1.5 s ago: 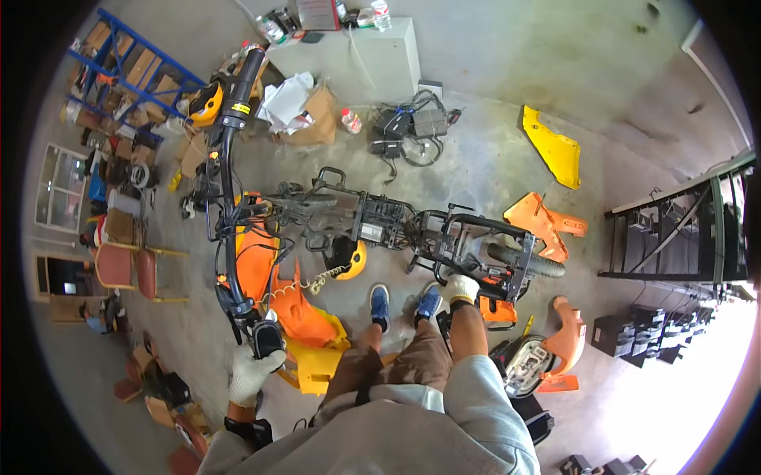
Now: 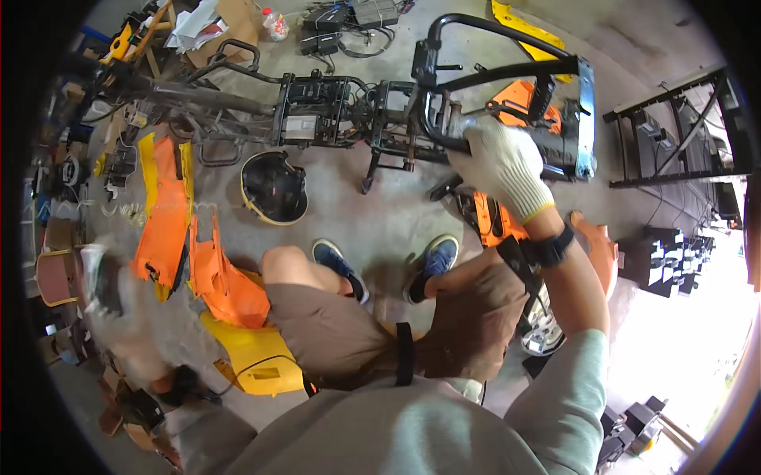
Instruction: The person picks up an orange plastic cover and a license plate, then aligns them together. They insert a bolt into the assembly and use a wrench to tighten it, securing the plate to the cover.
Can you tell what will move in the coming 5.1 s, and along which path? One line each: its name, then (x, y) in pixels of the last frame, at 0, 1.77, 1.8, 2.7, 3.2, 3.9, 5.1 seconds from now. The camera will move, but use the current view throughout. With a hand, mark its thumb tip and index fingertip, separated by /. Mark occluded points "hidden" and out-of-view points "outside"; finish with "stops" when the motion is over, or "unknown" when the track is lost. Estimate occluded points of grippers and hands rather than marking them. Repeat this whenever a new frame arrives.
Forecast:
black oval device with white bracket and coiled cord: (103, 283) (111, 193) (108, 188) (93, 251) (99, 267) (154, 226) (281, 206)
left hand: (121, 275)/(105, 255) (130, 306)/(136, 222) (125, 301)/(135, 216) (134, 294)/(100, 269) (160, 325)/(116, 301) (156, 345)/(194, 277) (195, 329)/(232, 260)
right hand: (457, 155)/(474, 151) (498, 353)/(499, 350) (498, 352)/(499, 349) (528, 317)/(530, 313) (525, 313)/(524, 309) (553, 323)/(551, 319) (303, 342)/(292, 326)

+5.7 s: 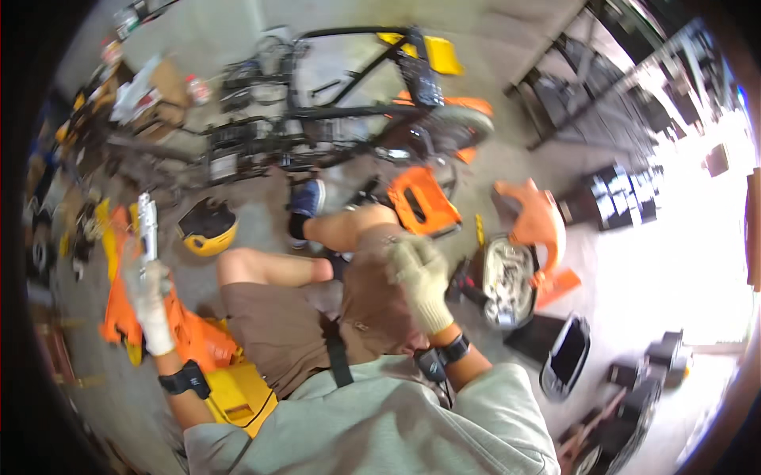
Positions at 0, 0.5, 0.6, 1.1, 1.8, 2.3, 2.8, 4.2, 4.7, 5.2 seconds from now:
orange plastic cover with license plate: (422, 202) (422, 202) (422, 202) (418, 202) (431, 212) (452, 224) (452, 216) (418, 237) (423, 229) (422, 229)
black oval device with white bracket and coiled cord: (147, 228) (142, 217) (140, 205) (146, 179) stops
left hand: (151, 257)/(135, 239) (135, 241)/(127, 229) (128, 251)/(115, 244) (193, 355)/(193, 351) (236, 378)/(238, 377) (237, 379)/(240, 378) (223, 334)/(226, 325) (406, 251)/(405, 238) (395, 231)/(400, 231) (394, 231)/(401, 234)
right hand: (402, 248)/(395, 243) (493, 313)/(497, 307) (491, 302)/(501, 298) (442, 217)/(454, 203) (444, 232)/(446, 226) (465, 253)/(466, 257) (469, 251)/(472, 258) (458, 239)/(457, 233) (457, 247)/(457, 236) (458, 246)/(457, 235)

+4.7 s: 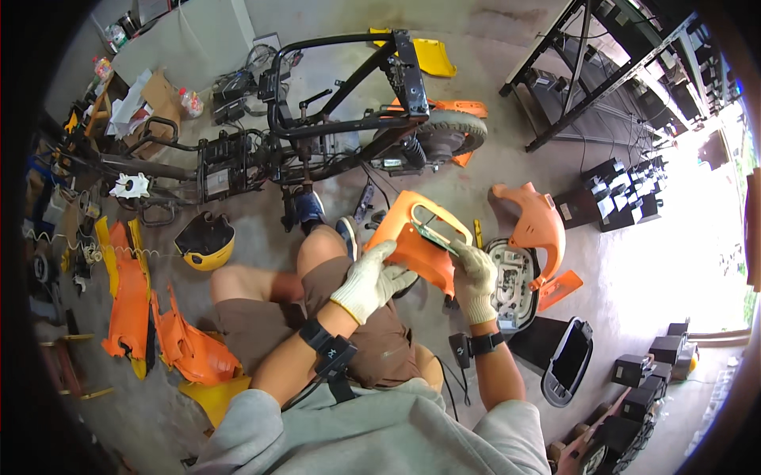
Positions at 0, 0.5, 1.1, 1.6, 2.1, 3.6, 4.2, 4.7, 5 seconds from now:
orange plastic cover with license plate: (419, 241) (418, 242) (430, 244) (432, 246) (407, 251) (427, 258) (422, 258) (416, 248) (411, 245)
left hand: (391, 245)/(396, 244) (390, 245)/(398, 246) (395, 246)/(399, 247) (404, 248)/(405, 248) (380, 238)/(380, 236) (407, 243)/(408, 248) (396, 240)/(396, 245) (387, 231)/(390, 236) (393, 221)/(393, 227)
right hand: (455, 258)/(454, 247) (455, 257)/(454, 246) (475, 242)/(474, 230) (471, 244)/(474, 235) (436, 284)/(434, 270) (466, 257)/(467, 250) (506, 267)/(511, 261) (443, 287)/(434, 282) (440, 283)/(436, 287)

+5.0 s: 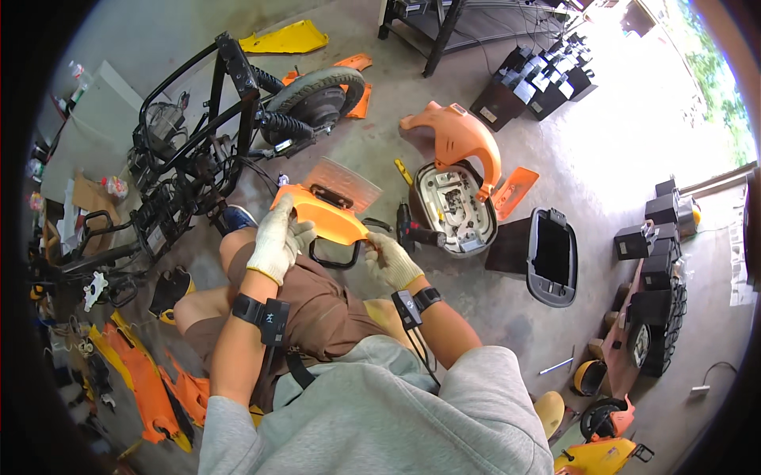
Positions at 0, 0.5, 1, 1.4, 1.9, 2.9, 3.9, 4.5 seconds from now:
orange plastic cover with license plate: (326, 209) (333, 204) (335, 191) (337, 199) (346, 203) (336, 202) (336, 211) (336, 211)
left hand: (287, 195)/(296, 200) (316, 221)/(318, 213) (345, 357)/(336, 331) outside (261, 431)/(240, 410) (202, 314)/(200, 307) (193, 161)/(185, 153) (204, 189)/(194, 167)
right hand: (370, 232)/(368, 238) (381, 227)/(387, 236) (380, 212)/(388, 216) (380, 205)/(380, 215) (384, 204)/(382, 211) (368, 217)/(363, 222) (374, 108)/(385, 88) (262, 98)/(272, 59)

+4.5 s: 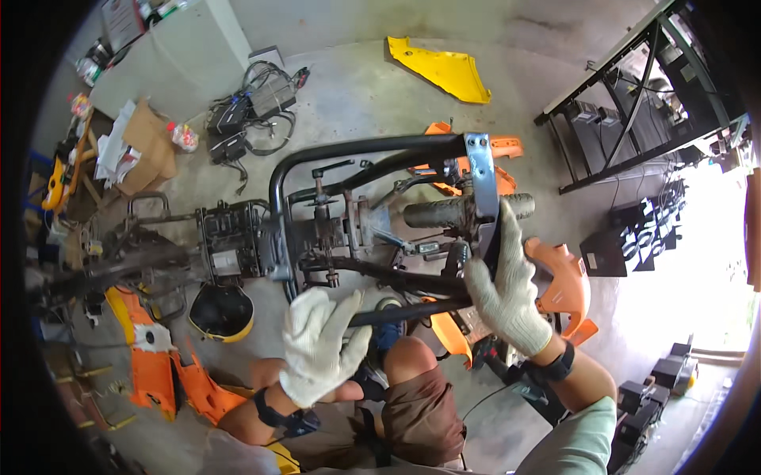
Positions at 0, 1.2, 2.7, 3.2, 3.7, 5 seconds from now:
small dark wrench: hidden (448, 137) (448, 137) (474, 139) (478, 150) hidden
left hand: (359, 332)/(351, 301) (373, 205)/(359, 202) (350, 214)/(344, 198) (354, 206)/(351, 192) (359, 202)/(356, 184) (408, 302)/(381, 290)
right hand: (479, 265)/(507, 207) (434, 286)/(465, 272) (460, 145)/(448, 134) (468, 127)/(465, 126) (491, 174)/(478, 154) (544, 410)/(539, 397)

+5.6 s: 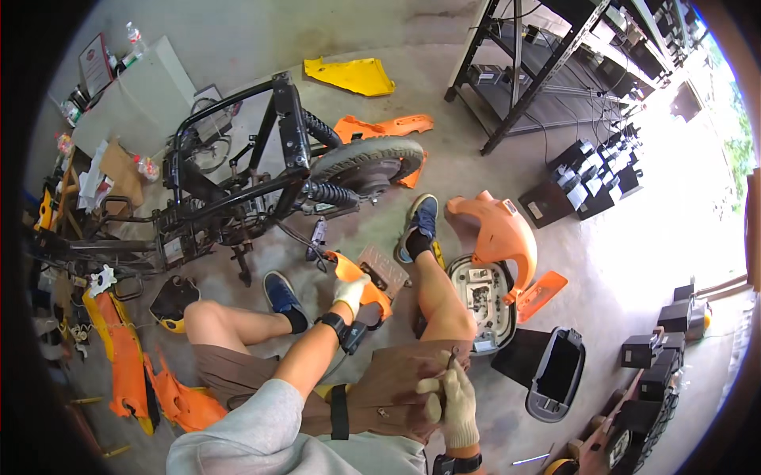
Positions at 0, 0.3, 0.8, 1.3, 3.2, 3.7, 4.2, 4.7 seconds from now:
orange plastic cover with license plate: (366, 283) (355, 294) (332, 304) (317, 297) (306, 302) stops
small dark wrench: (452, 362) (445, 369) (420, 352) (438, 350) (347, 290) stops
left hand: (367, 276)/(359, 275) (350, 287)/(350, 279) (327, 293)/(332, 286) (310, 279)/(320, 276) (305, 286)/(305, 289) (298, 284)/(301, 286) (300, 278)/(306, 278) (302, 280)/(304, 279)
right hand: (455, 369)/(442, 357) (458, 366)/(431, 360) (420, 364)/(407, 355) (429, 369)/(424, 355) (353, 308)/(353, 297) (352, 311)/(347, 300) (364, 306)/(357, 289) (360, 303)/(360, 299)

